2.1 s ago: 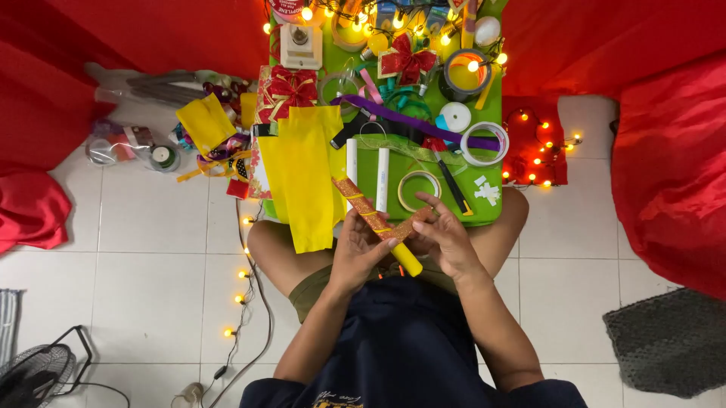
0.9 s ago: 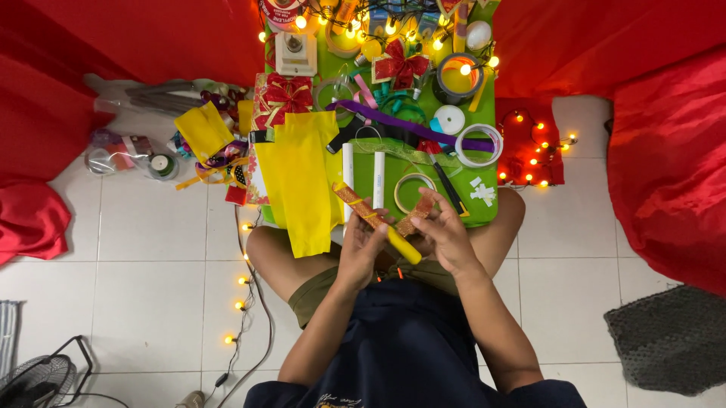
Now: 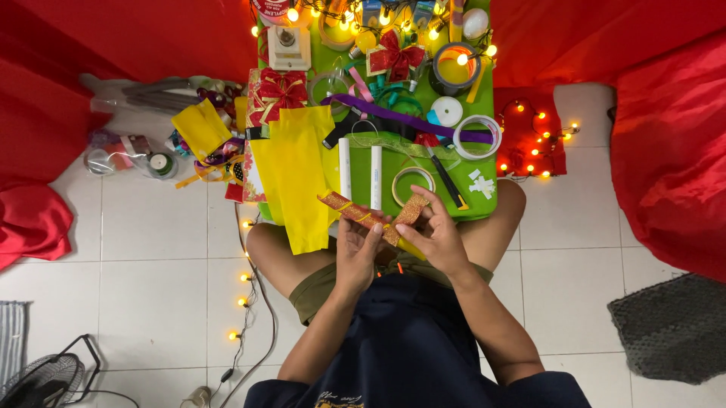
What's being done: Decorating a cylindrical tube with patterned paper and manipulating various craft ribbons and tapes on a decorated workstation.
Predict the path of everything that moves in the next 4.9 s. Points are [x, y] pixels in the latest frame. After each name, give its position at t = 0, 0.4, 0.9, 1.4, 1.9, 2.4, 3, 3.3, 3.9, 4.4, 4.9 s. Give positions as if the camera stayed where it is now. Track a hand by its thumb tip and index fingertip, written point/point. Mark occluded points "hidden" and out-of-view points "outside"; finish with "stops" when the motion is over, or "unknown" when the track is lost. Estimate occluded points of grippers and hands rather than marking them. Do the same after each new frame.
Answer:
yellow tube wrapped in red glitter ribbon: [372, 223] [373, 223] [373, 224] [374, 224] [378, 226] [373, 221] [369, 224] [372, 225] [377, 240] stops
left hand: [379, 225]/[365, 206] [380, 225]/[367, 207] [386, 232]/[369, 205] [394, 239]/[370, 205] [391, 238]/[369, 204] [393, 238]/[369, 200] [392, 240]/[365, 202] [393, 242]/[366, 208] [390, 251]/[397, 233] [389, 249]/[394, 237] [389, 251]/[394, 239]
right hand: [396, 229]/[410, 182] [397, 230]/[416, 180] [395, 233]/[417, 180] [397, 232]/[417, 179] [420, 221]/[438, 180] [396, 245]/[392, 228] [393, 243]/[390, 228] [398, 243]/[394, 228] [413, 259]/[402, 239] [412, 257]/[400, 237] [406, 261]/[401, 238]

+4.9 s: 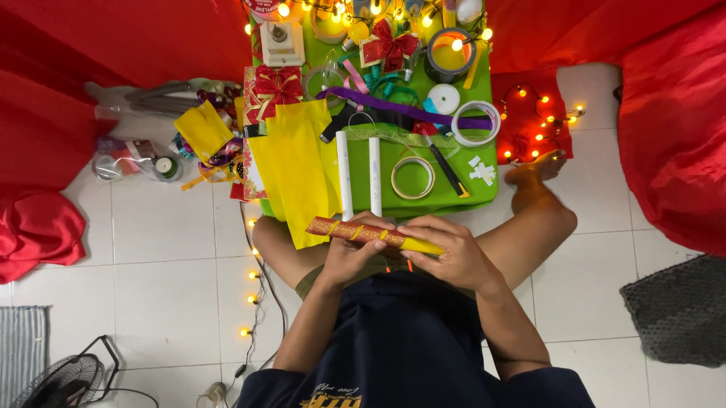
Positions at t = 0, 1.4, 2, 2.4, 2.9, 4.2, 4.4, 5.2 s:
yellow tube wrapped in red glitter ribbon: [377, 237] [379, 251] [381, 251] [377, 237] [380, 233] [375, 254] [376, 257] [374, 268]
left hand: [387, 243]/[392, 231] [393, 265]/[399, 245] [393, 263]/[397, 249] [389, 251]/[391, 232] [392, 245]/[392, 226] [395, 263]/[397, 249] [394, 267]/[397, 251] [397, 273]/[399, 261]
right hand: [405, 252]/[398, 229] [413, 259]/[401, 245] [413, 272]/[405, 238] [428, 212]/[460, 200] [415, 248]/[405, 247] [413, 258]/[404, 261] [411, 261]/[406, 262] [412, 262]/[414, 260]

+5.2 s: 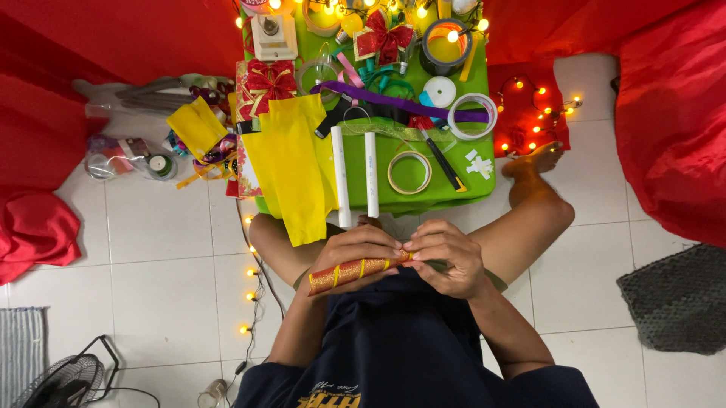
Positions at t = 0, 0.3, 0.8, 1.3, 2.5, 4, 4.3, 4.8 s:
right hand: [411, 259]/[412, 257] [410, 259]/[413, 257] [409, 261]/[413, 260] [409, 260]/[413, 260] [407, 249]/[416, 236] [405, 249]/[400, 247] [406, 247]/[402, 243] [408, 255]/[406, 232]

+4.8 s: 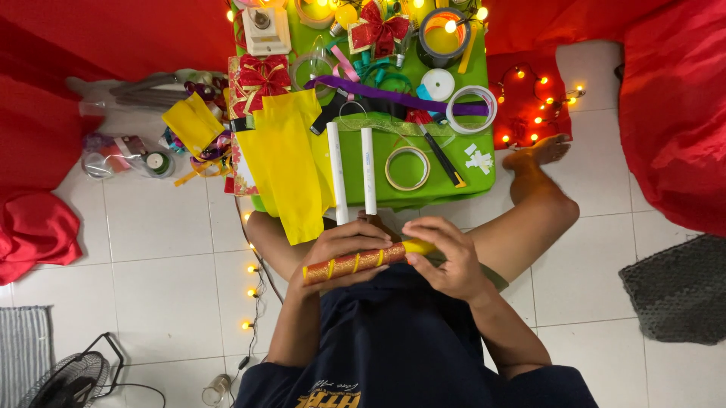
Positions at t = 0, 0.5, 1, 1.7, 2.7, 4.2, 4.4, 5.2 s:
yellow tube wrapped in red glitter ribbon: [369, 260] [361, 229] [376, 183] [370, 175] [362, 179] [357, 171] [353, 169] [347, 173]
left hand: [382, 268]/[389, 248] [370, 246]/[385, 230] [382, 199]/[380, 171] [385, 197]/[382, 164] [370, 198]/[374, 168] [346, 183]/[349, 158] [346, 174]/[346, 155] [329, 175]/[332, 151]
right hand: [406, 253]/[403, 230] [407, 252]/[396, 241] [400, 216]/[404, 196] [397, 224]/[391, 211] [390, 228]/[384, 214] [383, 219]/[376, 205] [374, 215]/[379, 194] [368, 219]/[367, 203]

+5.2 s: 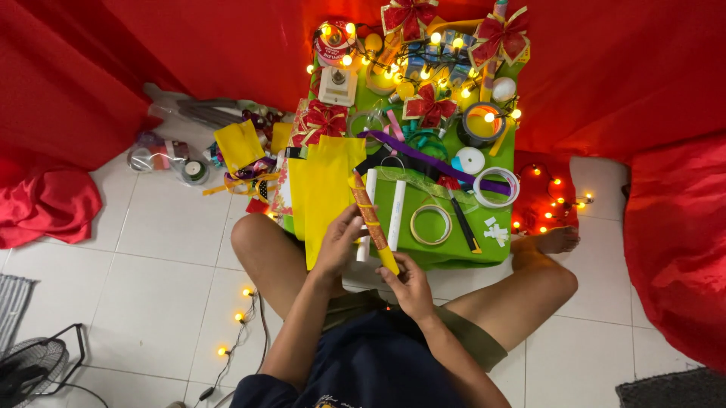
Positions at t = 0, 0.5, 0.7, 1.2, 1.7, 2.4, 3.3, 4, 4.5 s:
yellow tube wrapped in red glitter ribbon: [373, 223] [371, 223] [370, 227] [378, 228] [388, 236] [390, 244] [389, 262] [375, 244] [370, 258]
left hand: [358, 221]/[364, 201] [366, 229]/[368, 211] [372, 233]/[375, 213] [380, 254]/[382, 226] [382, 260]/[383, 229] [383, 266]/[386, 236] [386, 274]/[405, 258] [369, 241]/[384, 224] [341, 225]/[339, 208]
right hand: [382, 270]/[383, 255] [375, 269]/[381, 251] [367, 274]/[377, 254] [406, 232]/[409, 226] [412, 232]/[418, 229] [415, 239]/[421, 232] [419, 265]/[417, 218] [386, 291]/[382, 272] [391, 303]/[386, 282]

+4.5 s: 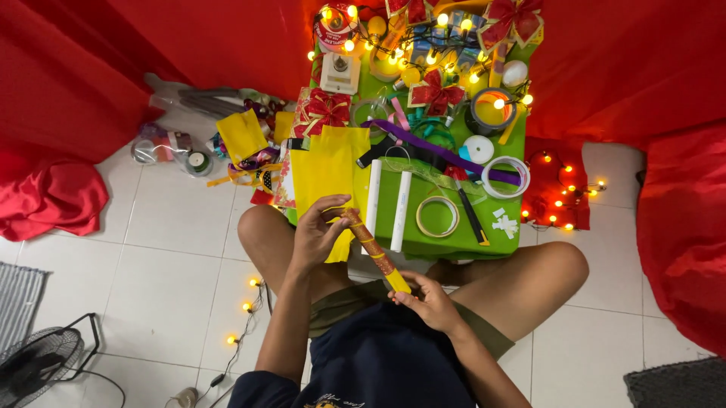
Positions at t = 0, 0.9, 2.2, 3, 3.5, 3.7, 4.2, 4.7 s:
yellow tube wrapped in red glitter ribbon: [375, 252] [373, 251] [359, 191] [341, 189] [337, 187] stops
green cord with bulb sockets: [430, 129] [430, 129] [430, 129] [430, 129] [419, 120] [413, 121] [411, 120] [416, 128]
left hand: [346, 219]/[344, 202] [342, 219]/[342, 210] [359, 193]/[375, 182] [348, 190]/[344, 190] [342, 188]/[344, 187] stops
right hand: [397, 296]/[392, 275] [391, 293]/[389, 272] [375, 242]/[373, 220] [424, 138]/[424, 131] [418, 120]/[419, 120] [421, 120]/[423, 125] [419, 122]/[421, 122] [428, 119]/[428, 122]

